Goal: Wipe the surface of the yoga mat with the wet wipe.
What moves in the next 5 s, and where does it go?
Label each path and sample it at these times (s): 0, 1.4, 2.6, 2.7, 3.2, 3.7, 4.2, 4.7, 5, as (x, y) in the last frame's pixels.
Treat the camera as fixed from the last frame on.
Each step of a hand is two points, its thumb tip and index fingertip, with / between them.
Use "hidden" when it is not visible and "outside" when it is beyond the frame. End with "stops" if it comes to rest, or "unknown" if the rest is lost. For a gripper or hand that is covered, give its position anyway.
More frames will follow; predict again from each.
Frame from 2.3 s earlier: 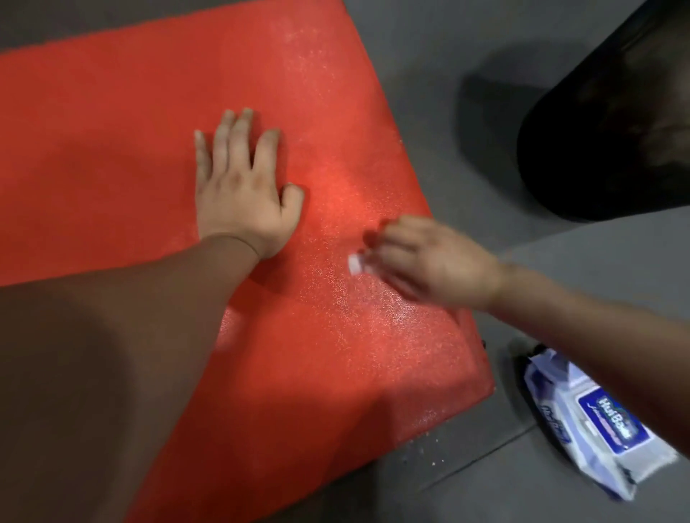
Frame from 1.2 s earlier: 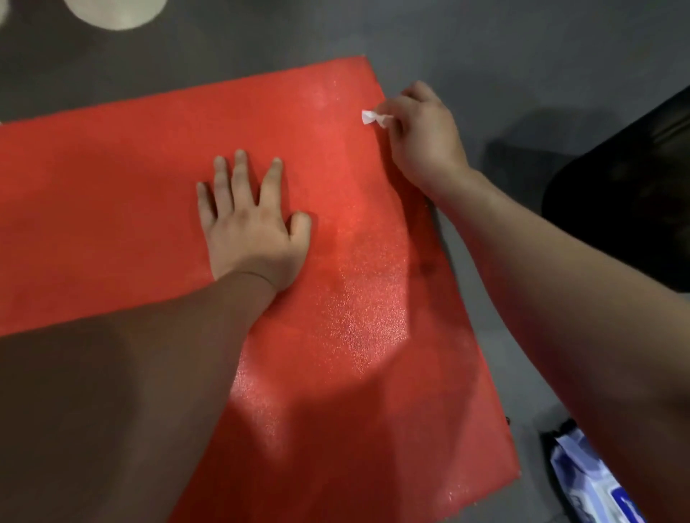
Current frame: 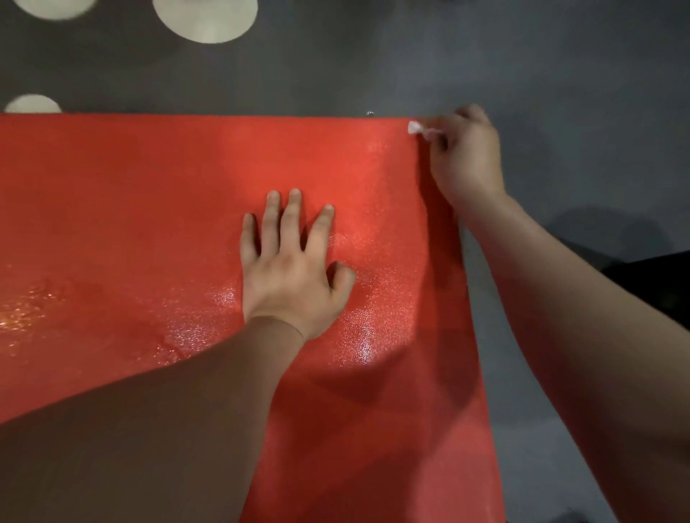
crumpled white wet wipe: (422, 130) (361, 158) (376, 301) (379, 303) (385, 236) (433, 254) (432, 239) (438, 271) (405, 280)
right hand: (433, 130)/(422, 131) (379, 160)/(363, 156) (401, 302)/(387, 297) (399, 296)/(384, 295) (409, 246)/(398, 247) (454, 235)/(452, 236) (443, 241)/(446, 244) (441, 238)/(450, 274) (431, 253)/(433, 266)

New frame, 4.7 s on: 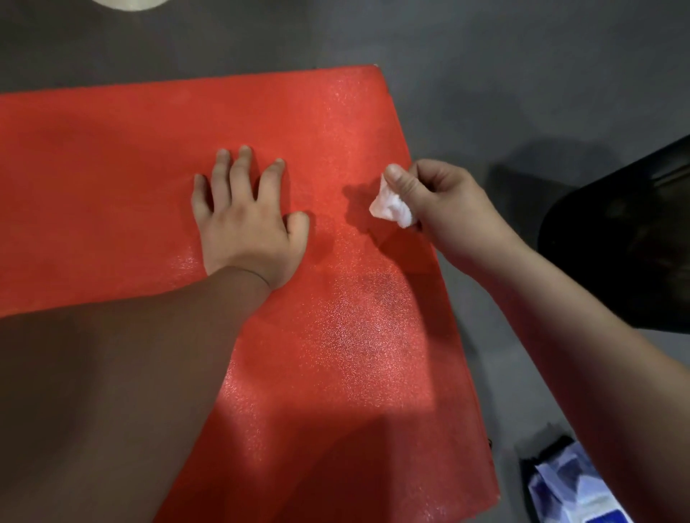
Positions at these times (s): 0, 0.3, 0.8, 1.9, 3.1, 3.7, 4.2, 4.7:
crumpled white wet wipe: (391, 205) (363, 221) (384, 203) (353, 187) (352, 121) (352, 65) (370, 108) (367, 221)
right hand: (388, 169)/(405, 208) (384, 190)/(387, 203) (422, 167)/(434, 163) (344, 174)/(372, 131) (377, 147)/(353, 115) (369, 81)/(358, 82) (394, 140)/(362, 115) (378, 265)/(360, 233)

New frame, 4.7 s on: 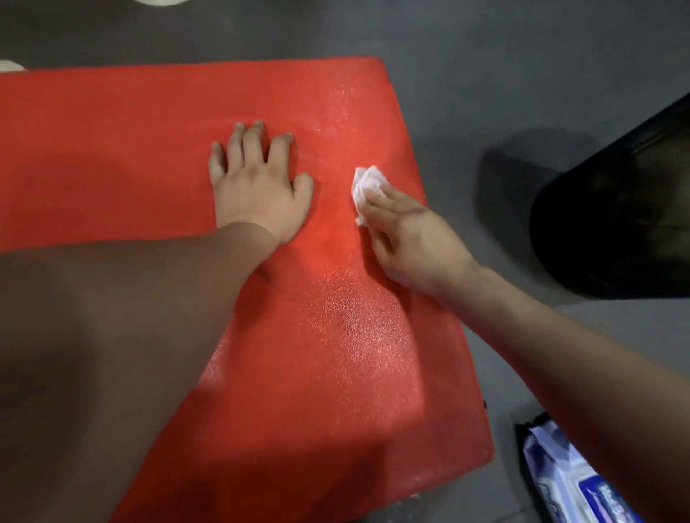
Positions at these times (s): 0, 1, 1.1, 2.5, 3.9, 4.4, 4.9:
crumpled white wet wipe: (369, 188) (310, 165) (321, 212) (365, 81) (253, 63) (315, 58) (282, 56)
left hand: (298, 174)/(283, 139) (240, 201)/(235, 153) (238, 200)/(234, 153) (242, 199)/(236, 152) stops
right hand: (378, 229)/(362, 200) (330, 204)/(304, 182) (349, 259)/(316, 231) (368, 80)/(365, 88) (259, 74)/(262, 80) (325, 64)/(313, 68) (292, 64)/(281, 64)

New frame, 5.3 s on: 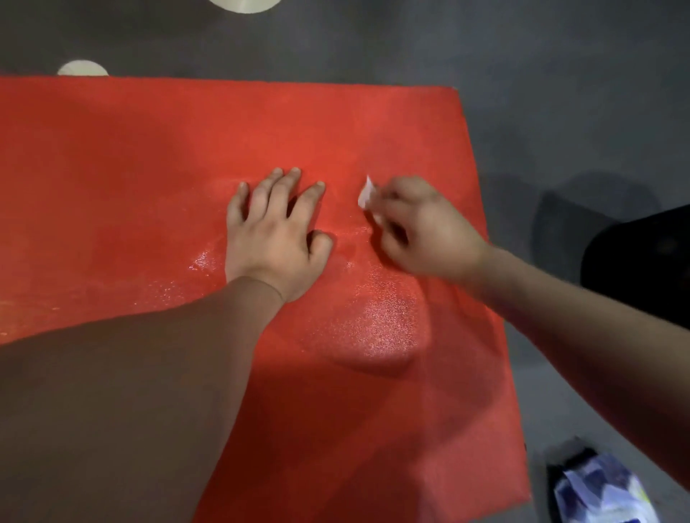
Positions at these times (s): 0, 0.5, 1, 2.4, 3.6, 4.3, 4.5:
crumpled white wet wipe: (368, 195) (386, 133) (428, 133) (415, 88) (431, 206) (412, 300) (396, 402)
left hand: (320, 229)/(314, 182) (321, 229)/(315, 183) (321, 230)/(314, 182) (320, 232)/(314, 184) (325, 233)/(317, 187) (320, 278)/(315, 227) (340, 350)/(318, 269)
right hand: (385, 220)/(373, 208) (400, 143)/(382, 135) (446, 140)/(424, 127) (432, 103)/(414, 89) (441, 219)/(422, 209) (433, 319)/(411, 301) (421, 423)/(391, 397)

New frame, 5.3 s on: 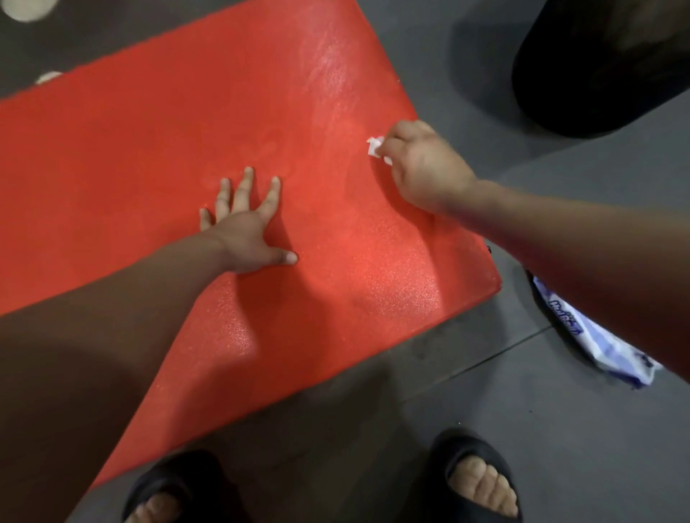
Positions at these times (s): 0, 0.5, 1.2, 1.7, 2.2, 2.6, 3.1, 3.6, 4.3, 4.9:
crumpled white wet wipe: (377, 148) (396, 166) (367, 229) (393, 254) (387, 293) (446, 271) (484, 266) (447, 264) (354, 237) (350, 261)
left hand: (297, 260)/(278, 177) (299, 260)/(278, 180) (290, 254)/(276, 205) (291, 254)/(272, 209) (291, 254)/(272, 208) (292, 254)/(272, 208) (292, 253)/(272, 209) (292, 254)/(271, 209) (256, 263)/(240, 223) (255, 263)/(241, 222)
right hand: (395, 156)/(378, 150) (413, 171)/(393, 161) (383, 243)/(369, 227) (408, 278)/(394, 252) (393, 320)/(387, 297) (462, 284)/(450, 264) (491, 272)/(491, 274) (453, 275)/(451, 272) (368, 241)/(356, 228) (361, 269)/(350, 258)

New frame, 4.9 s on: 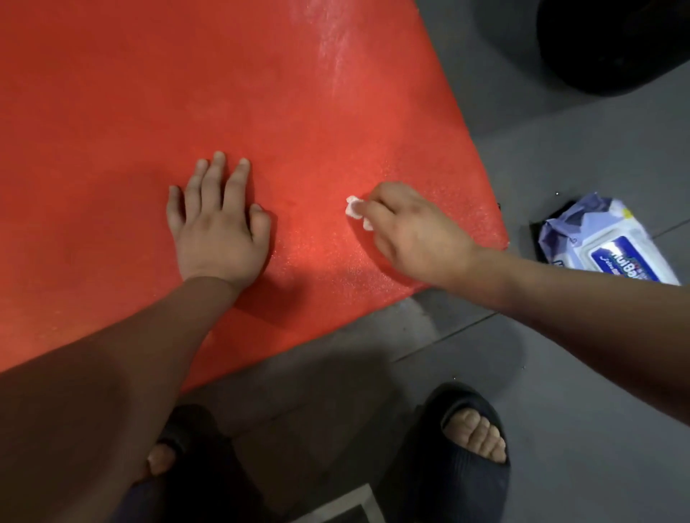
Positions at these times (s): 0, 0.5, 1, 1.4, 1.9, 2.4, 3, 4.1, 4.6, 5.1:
crumpled white wet wipe: (357, 210) (339, 139) (312, 224) (306, 185) (321, 162) (303, 68) (328, 102) (281, 97) (268, 38) outside
left hand: (252, 207)/(236, 160) (253, 207)/(236, 161) (253, 207)/(235, 163) (246, 178)/(237, 158) (243, 136)/(224, 98) (241, 132)/(223, 98) (241, 134)/(223, 99) (240, 135)/(223, 100) (196, 89)/(182, 66) (201, 92)/(179, 65)
right hand: (371, 217)/(358, 206) (350, 141)/(338, 139) (305, 230)/(310, 220) (312, 195)/(302, 185) (327, 162)/(311, 152) (320, 79)/(304, 74) (344, 56)/(338, 50) (283, 88)/(271, 82) (278, 46)/(267, 49) outside

